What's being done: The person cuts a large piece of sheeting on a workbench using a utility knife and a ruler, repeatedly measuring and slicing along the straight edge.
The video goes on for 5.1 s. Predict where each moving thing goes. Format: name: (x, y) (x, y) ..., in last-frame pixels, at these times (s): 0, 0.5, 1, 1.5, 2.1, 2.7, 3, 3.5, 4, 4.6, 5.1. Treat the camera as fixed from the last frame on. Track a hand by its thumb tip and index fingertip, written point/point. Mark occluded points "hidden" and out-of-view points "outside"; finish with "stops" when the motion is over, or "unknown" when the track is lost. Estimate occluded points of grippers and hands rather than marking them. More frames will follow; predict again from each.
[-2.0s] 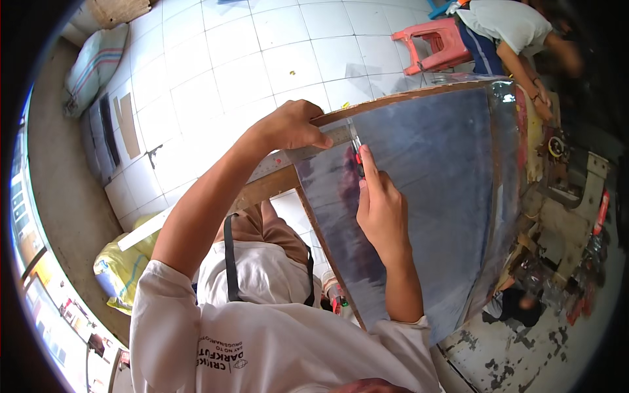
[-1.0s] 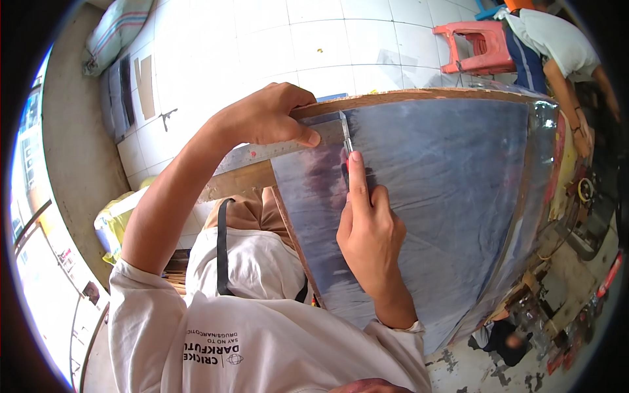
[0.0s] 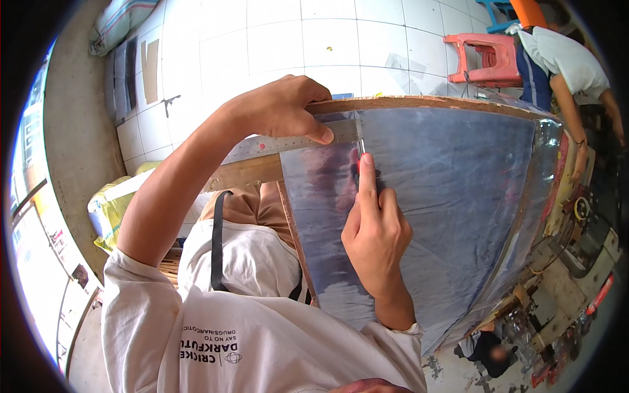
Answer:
red utility knife: (363, 160) (363, 157) (364, 163) (375, 186) (366, 158) (371, 193) (370, 165) (367, 156) (366, 187) (400, 113) (403, 110)
shorter steel ruler: (239, 151) (239, 152) (238, 156) (240, 154) (241, 153) (241, 154) (243, 153) (244, 151) (241, 149) (254, 135) (243, 133)
left hand: (323, 142)/(319, 120) (323, 141)/(318, 120) (324, 139)/(319, 119) (324, 140)/(320, 120) (325, 141)/(323, 119) (323, 140)/(320, 120) (326, 140)/(323, 120) (326, 139)/(321, 119) (320, 138)/(315, 118) (332, 131)/(325, 111) (234, 141)/(235, 134)
right hand: (364, 199)/(365, 154) (365, 194)/(363, 152) (368, 202)/(365, 158) (379, 223)/(379, 174) (373, 202)/(368, 153) (379, 232)/(376, 183) (378, 208)/(375, 155) (372, 203)/(367, 151) (372, 228)/(372, 182) (360, 120)/(386, 131) (370, 121)/(393, 129)

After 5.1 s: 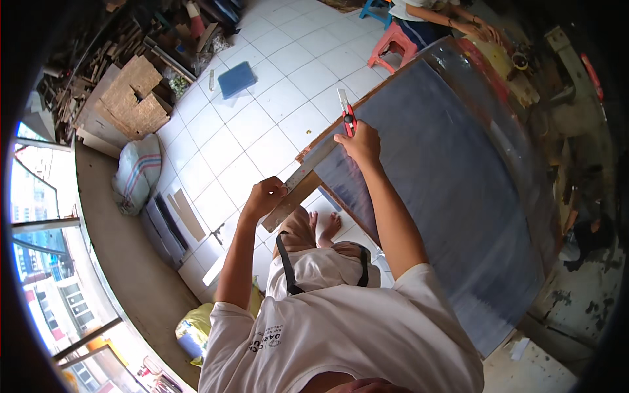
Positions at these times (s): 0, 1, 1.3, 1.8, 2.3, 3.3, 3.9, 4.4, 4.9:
red utility knife: (349, 120) (407, 292) (376, 312) (352, 313) (379, 312) (490, 253) (512, 257) hidden hidden
shorter steel ruler: (286, 186) (171, 205) (181, 206) (276, 226) (351, 235) (474, 183) (466, 195) stops
longer steel ruler: (507, 162) (507, 162) (507, 162) (507, 162) (507, 162) (507, 162) (507, 162) (507, 162) (505, 190)
left hand: (284, 190)/(282, 188) (159, 199)/(163, 197) (156, 201)/(161, 189) (263, 212)/(274, 207) (350, 235)/(357, 229) (409, 229)/(415, 222) (405, 224)/(408, 222) stops
right hand: (340, 136)/(353, 132) (407, 288)/(410, 286) (366, 298)/(369, 306) (347, 307)/(358, 304) (373, 315)/(384, 304) (484, 251)/(493, 239) (504, 252)/(510, 255) (516, 226)/(525, 221) (520, 199)/(522, 190)

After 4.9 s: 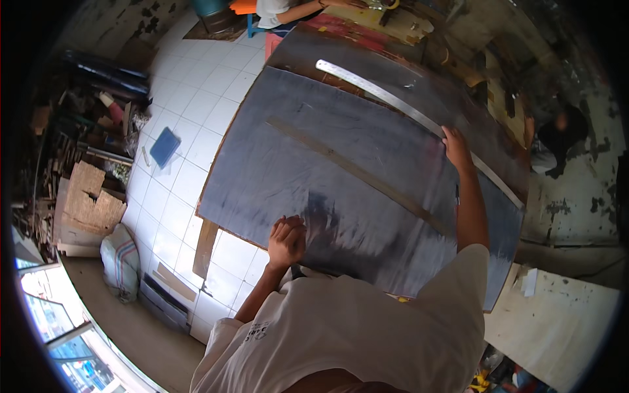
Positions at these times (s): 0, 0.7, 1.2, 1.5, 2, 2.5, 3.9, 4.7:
longer steel ruler: (440, 132) (549, 81) (565, 240) (530, 266) (404, 319) (298, 339) (245, 228) (246, 221)
left hand: (301, 231)/(303, 230) (302, 231)/(303, 229) (300, 228)/(302, 227) (308, 227)/(309, 220) (285, 258)/(292, 254) (221, 256)/(224, 252) (209, 204)/(204, 201) (211, 202)/(207, 199)
right hand: (445, 138)/(442, 127) (541, 73)/(541, 54) unknown

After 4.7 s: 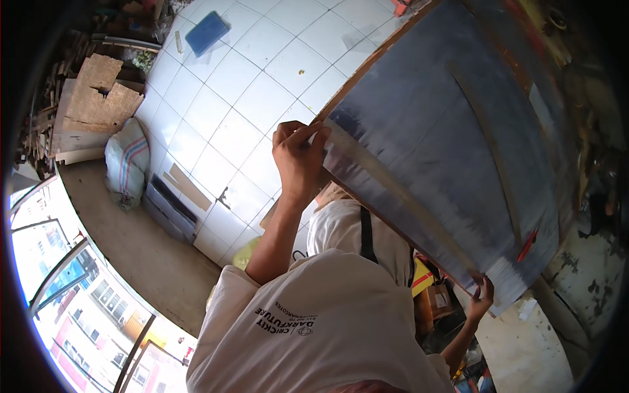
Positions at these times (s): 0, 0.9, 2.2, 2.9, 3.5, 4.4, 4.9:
longer steel ruler: (407, 199) (409, 201) (415, 204) (418, 206) (405, 208) (404, 219) (398, 222)
left hand: (324, 133)/(316, 125) (323, 129)/(316, 123) (313, 127)/(309, 124) (315, 122)/(312, 119) (290, 110)/(289, 107) (264, 92)/(265, 90) (261, 94)/(261, 93)
right hand: (479, 286)/(485, 277) (480, 285)/(487, 277) (425, 195)/(444, 176) (426, 197)/(447, 179) (417, 186)/(439, 169) (482, 252)/(498, 244) (484, 253)/(499, 244)

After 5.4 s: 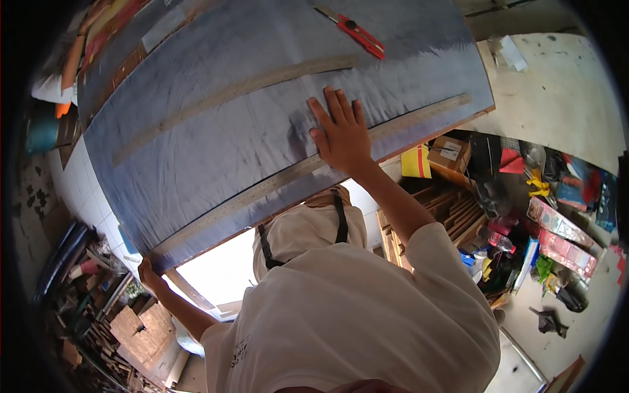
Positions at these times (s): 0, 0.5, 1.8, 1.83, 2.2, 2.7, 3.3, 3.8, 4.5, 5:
red utility knife: (356, 32) (356, 32) (356, 32) (356, 32) (356, 32) (356, 32) (356, 32) (356, 32) (443, 53) (458, 141)
longer steel ruler: (305, 167) (304, 159) (322, 156) stops
left hand: (144, 260)/(146, 260) (143, 255)/(142, 252) (316, 130)/(300, 112) (316, 129)/(301, 112) (318, 130)/(304, 115) (314, 130)/(302, 117) (402, 98)/(389, 79) (414, 96)/(396, 76) (412, 100)/(399, 80) (418, 110)/(403, 79)
right hand: (312, 130)/(312, 101) (310, 130)/(312, 100) (326, 128)/(325, 98) (330, 126)/(331, 95) (375, 103)/(377, 79) (397, 95)/(399, 72) (395, 95)/(397, 71) (400, 83)/(401, 64) (435, 59)/(431, 44) (457, 158)/(458, 137)

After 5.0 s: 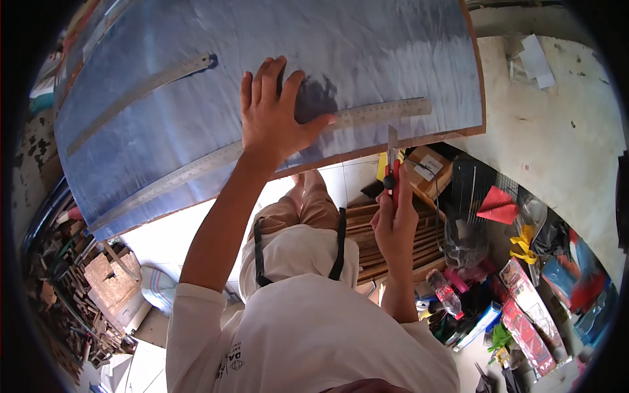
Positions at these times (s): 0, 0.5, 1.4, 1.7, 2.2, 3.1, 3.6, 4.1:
red utility knife: (391, 175) (377, 168) (432, 143) (457, 102) (437, 94) (311, 122) (362, 116) (399, 114)
longer steel ruler: (234, 152) (234, 152) (234, 152) (234, 152) (234, 152) (178, 153) (183, 151) (198, 149)
left hand: (329, 118)/(302, 72) (329, 117)/(303, 74) (330, 114)/(303, 71) (339, 112)/(311, 67) (338, 89)/(319, 59) (99, 210)/(92, 212) (101, 211)/(95, 213) (103, 207)/(97, 210)
right hand: (387, 198)/(398, 167) (381, 197)/(387, 166) (414, 158)/(424, 142) (446, 99)/(447, 92) (425, 99)/(431, 86) (331, 133)/(312, 112) (368, 123)/(358, 100) (402, 118)/(399, 98)

